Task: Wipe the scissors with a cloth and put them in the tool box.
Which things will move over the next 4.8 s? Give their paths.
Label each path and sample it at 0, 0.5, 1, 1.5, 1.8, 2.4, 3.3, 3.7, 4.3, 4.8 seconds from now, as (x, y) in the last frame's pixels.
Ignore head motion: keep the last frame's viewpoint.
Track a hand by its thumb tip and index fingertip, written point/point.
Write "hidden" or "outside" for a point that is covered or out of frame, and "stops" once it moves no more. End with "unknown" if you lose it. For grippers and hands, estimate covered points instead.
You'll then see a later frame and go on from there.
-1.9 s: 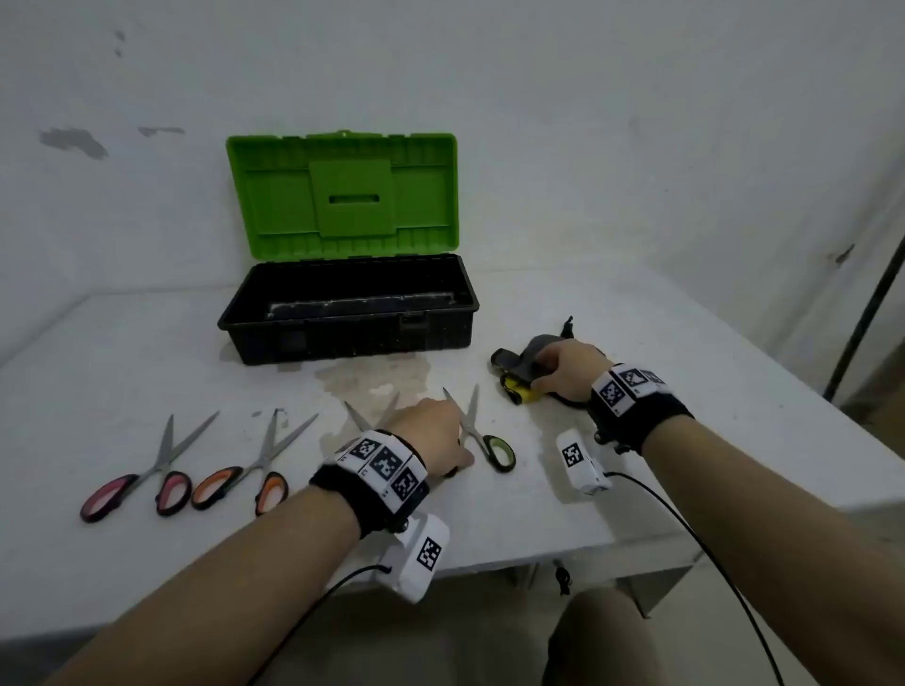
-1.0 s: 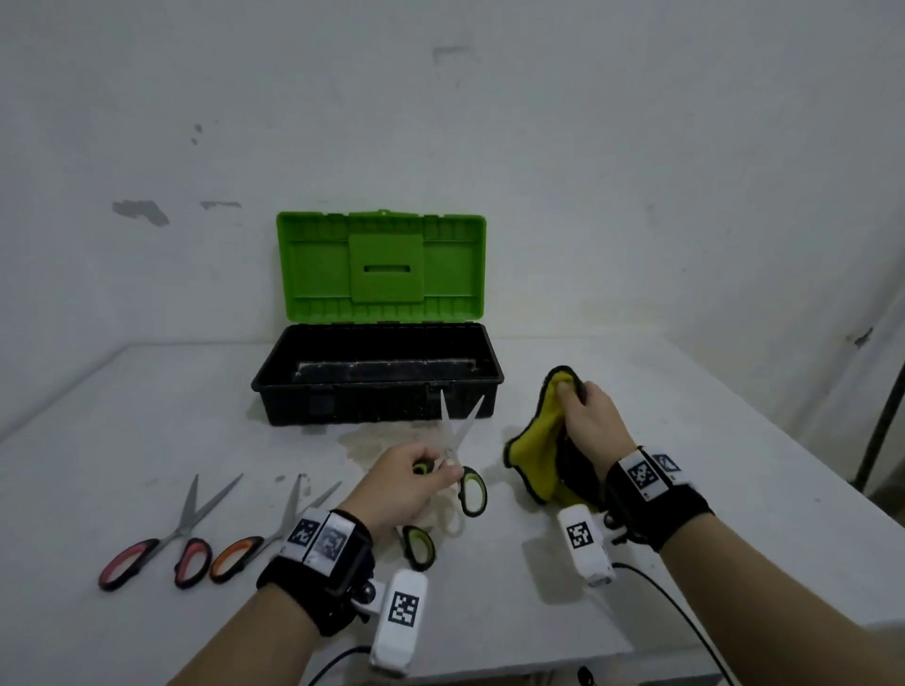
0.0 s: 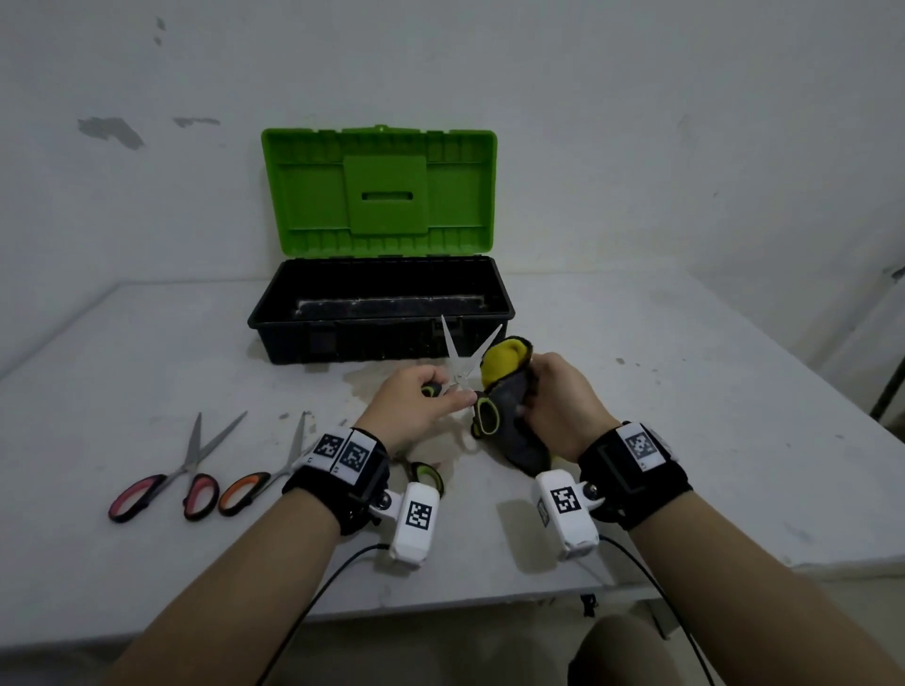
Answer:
green-and-black handled scissors: (461, 383) (472, 389) (478, 394) (487, 387) (490, 359) (449, 352) (438, 345) (409, 328) (452, 344) (440, 340)
yellow and grey cloth: (511, 403) (507, 419) (505, 420) (508, 418) (504, 396) (467, 376) (458, 380) (472, 371) (472, 383) (493, 380)
left hand: (477, 392)/(447, 402) (487, 402)/(456, 404) (494, 411)/(460, 412) (504, 405)/(465, 406) (505, 371)/(474, 381) (439, 351)/(425, 347) (426, 319)/(396, 326) (388, 309)/(364, 319) (427, 323)/(405, 329) (415, 320)/(393, 325)
right hand: (525, 364)/(501, 366) (496, 381)/(487, 383) (485, 384)/(484, 396) (492, 373)/(495, 388) (501, 340)/(498, 354) (464, 335)/(475, 360) (455, 338)/(456, 354) (493, 331)/(491, 345) (469, 336)/(473, 353) (518, 335)/(513, 345)

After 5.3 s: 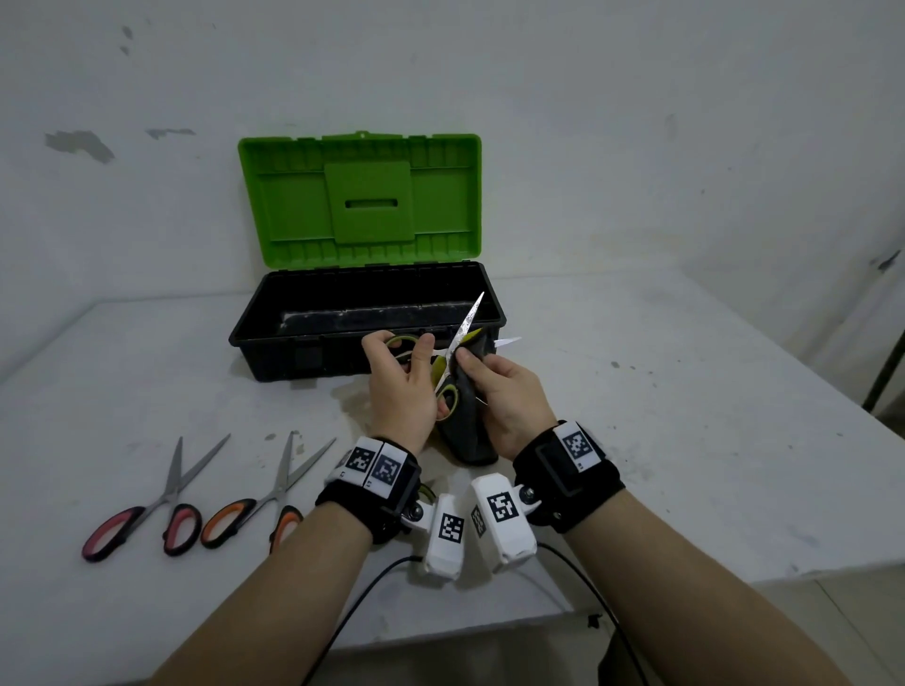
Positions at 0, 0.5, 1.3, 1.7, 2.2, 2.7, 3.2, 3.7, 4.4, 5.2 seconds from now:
green-and-black handled scissors: (450, 352) (454, 356) (455, 355) (447, 355) (430, 364) (418, 364) (437, 378) (450, 385) stops
yellow and grey cloth: (471, 403) (482, 394) (473, 404) (484, 399) (472, 426) (489, 412) (497, 421) (532, 402) (531, 409) (520, 431)
left hand: (423, 334)/(401, 338) (430, 335)/(406, 337) (432, 334)/(409, 335) (415, 337)/(387, 337) (400, 332)/(406, 342) (374, 331)/(384, 345) (417, 343)/(417, 361) (420, 345)/(422, 361) (415, 341)/(418, 359) (430, 339)/(432, 360)
right hand: (458, 354)/(458, 366) (499, 341)/(499, 354) (467, 350)/(479, 369) (504, 348)/(508, 361) (485, 387)/(492, 394) (528, 357)/(518, 376) (461, 375)/(461, 368) (517, 334)/(517, 331) (503, 339)/(504, 335) (479, 375)/(474, 360)

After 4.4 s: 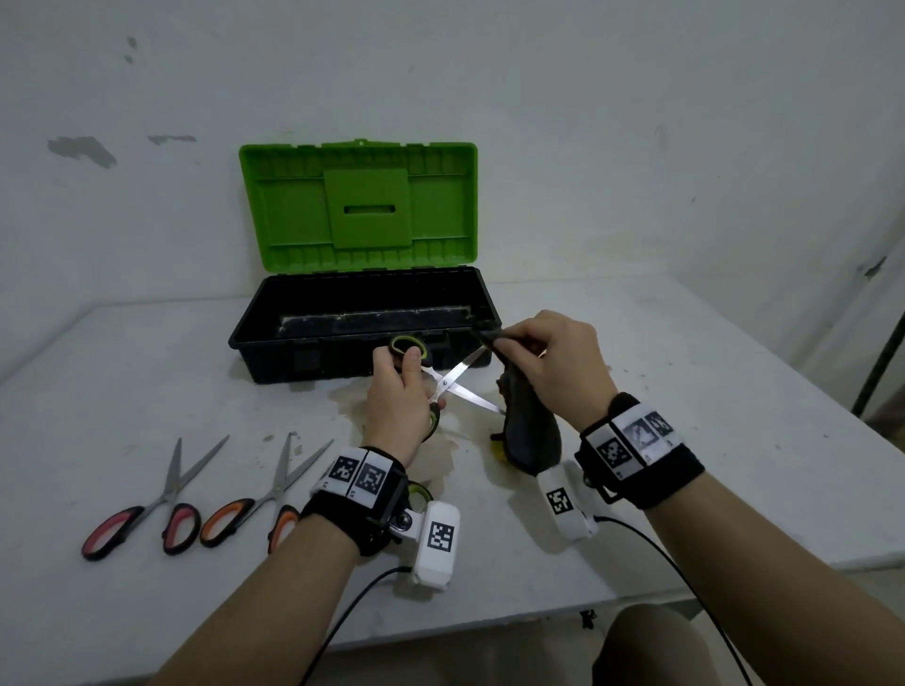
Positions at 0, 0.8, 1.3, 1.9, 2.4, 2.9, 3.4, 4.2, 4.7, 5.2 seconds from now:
yellow and grey cloth: (525, 410) (514, 431) (528, 404) (525, 412) (497, 450) (495, 464) (500, 462) (491, 462) (498, 461) (498, 452)
left hand: (412, 343)/(415, 362) (426, 342)/(429, 362) (414, 348)/(421, 366) (415, 350)/(420, 367) (419, 346)/(427, 368) stops
right hand: (498, 342)/(498, 338) (474, 376)/(469, 362) (517, 334)/(514, 328) (508, 346)/(504, 340) (450, 387)/(445, 381) (451, 402)/(439, 402) (462, 392)/(451, 387) (445, 388)/(433, 388) (460, 395)/(447, 398) (477, 377)/(469, 373)

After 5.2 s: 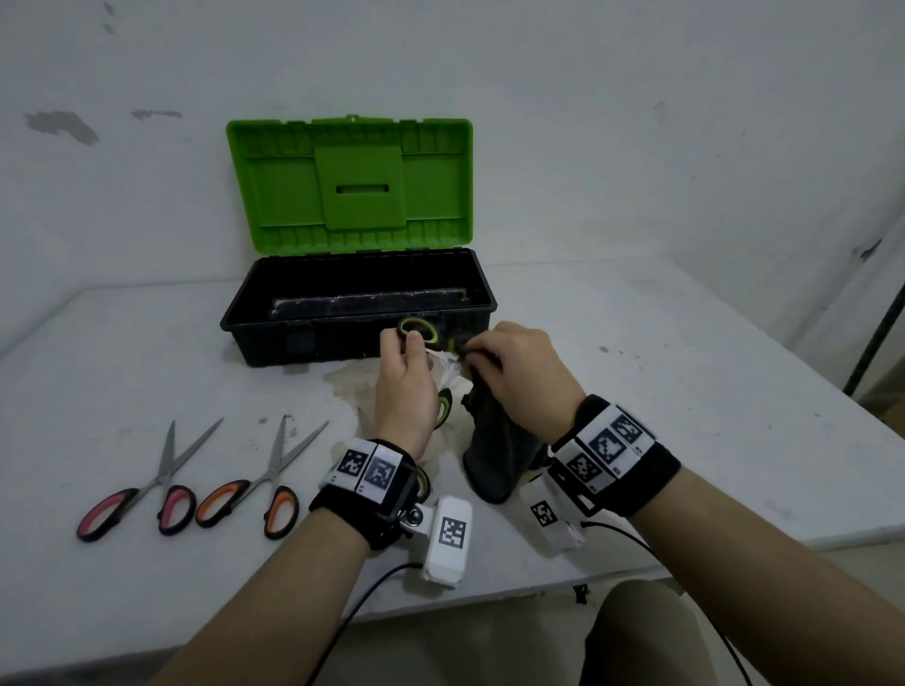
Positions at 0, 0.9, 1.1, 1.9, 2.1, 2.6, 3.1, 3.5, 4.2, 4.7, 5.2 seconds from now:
green-and-black handled scissors: (447, 362) (446, 356) (437, 356) (395, 350) (400, 348) (435, 370) (438, 389) (449, 392) (459, 383) (456, 390) (455, 392)
yellow and grey cloth: (493, 431) (497, 430) (500, 430) (509, 400) (511, 399) (521, 401) (516, 417) (507, 432) (503, 433) (497, 427) (506, 406)
left hand: (411, 329)/(424, 349) (399, 323)/(417, 337) (391, 328)/(405, 338) (409, 352)/(423, 372) (413, 362)/(433, 366) (436, 366)/(440, 400) (443, 394)/(441, 401) (460, 400)/(442, 402) (448, 390)/(451, 393) (468, 406)/(452, 406) (466, 409)/(453, 405)
right hand: (473, 357)/(465, 353) (478, 376)/(474, 373) (490, 374)/(481, 371) (507, 332)/(502, 324) (514, 331)/(509, 323) (530, 330)/(522, 325) (513, 346)/(505, 344) (484, 377)/(485, 370) (484, 381)/(479, 369) (482, 390)/(472, 362) (509, 355)/(500, 349)

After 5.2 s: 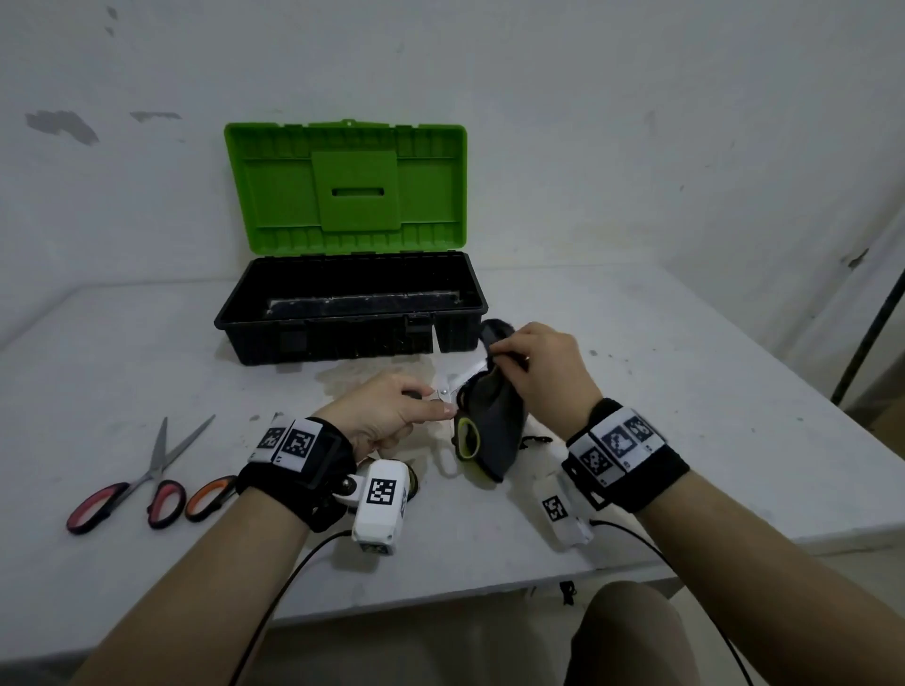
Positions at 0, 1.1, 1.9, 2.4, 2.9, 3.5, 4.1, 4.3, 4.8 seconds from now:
green-and-black handled scissors: (444, 392) (453, 384) (451, 385) (456, 386) (461, 391) (447, 385) (440, 362) (447, 371) (430, 379)
yellow and grey cloth: (493, 406) (493, 420) (506, 399) (499, 416) (498, 424) (520, 406) (515, 415) (512, 428) (503, 434)
left hand: (454, 409)/(442, 405) (468, 398)/(451, 395) (464, 400)/(447, 404) (466, 401)/(447, 398) (467, 407)/(444, 400) (424, 379)/(437, 372) (405, 334)/(415, 334) (415, 337)/(421, 336) (391, 332)/(407, 344)
right hand: (497, 356)/(489, 351) (483, 376)/(473, 368) (511, 348)/(503, 344) (495, 366)/(487, 362) (490, 382)/(483, 377) (521, 351)/(515, 348) (507, 358)/(503, 355) (498, 372)/(494, 370) (486, 376)/(480, 375)

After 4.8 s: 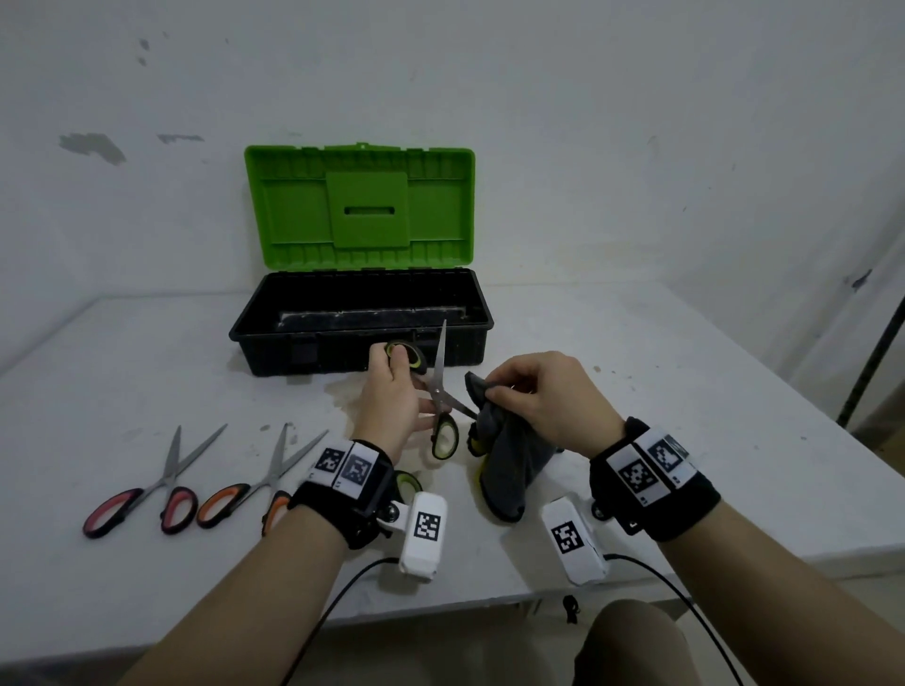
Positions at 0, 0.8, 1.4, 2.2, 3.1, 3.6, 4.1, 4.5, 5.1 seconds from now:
green-and-black handled scissors: (437, 392) (436, 409) (438, 419) (443, 422) (446, 422) (467, 413) (478, 423) (468, 410) (455, 396)
yellow and grey cloth: (508, 447) (511, 428) (495, 468) (494, 463) (509, 445) (521, 460) (519, 465) (517, 464) (538, 429)
left hand: (400, 345)/(415, 358) (412, 352)/(425, 366) (414, 345)/(431, 361) (422, 350)/(438, 369) (432, 357)/(449, 378) (447, 351)/(462, 363) (452, 374)/(465, 385) (442, 362)/(455, 409) (419, 353)/(438, 400)
right hand: (491, 389)/(485, 389) (508, 362)/(498, 358) (453, 416)/(456, 406) (466, 405)/(457, 394) (511, 370)/(506, 367) (492, 405)/(492, 396) (486, 401)/(484, 406) (486, 401)/(491, 409) (551, 348)/(553, 352)

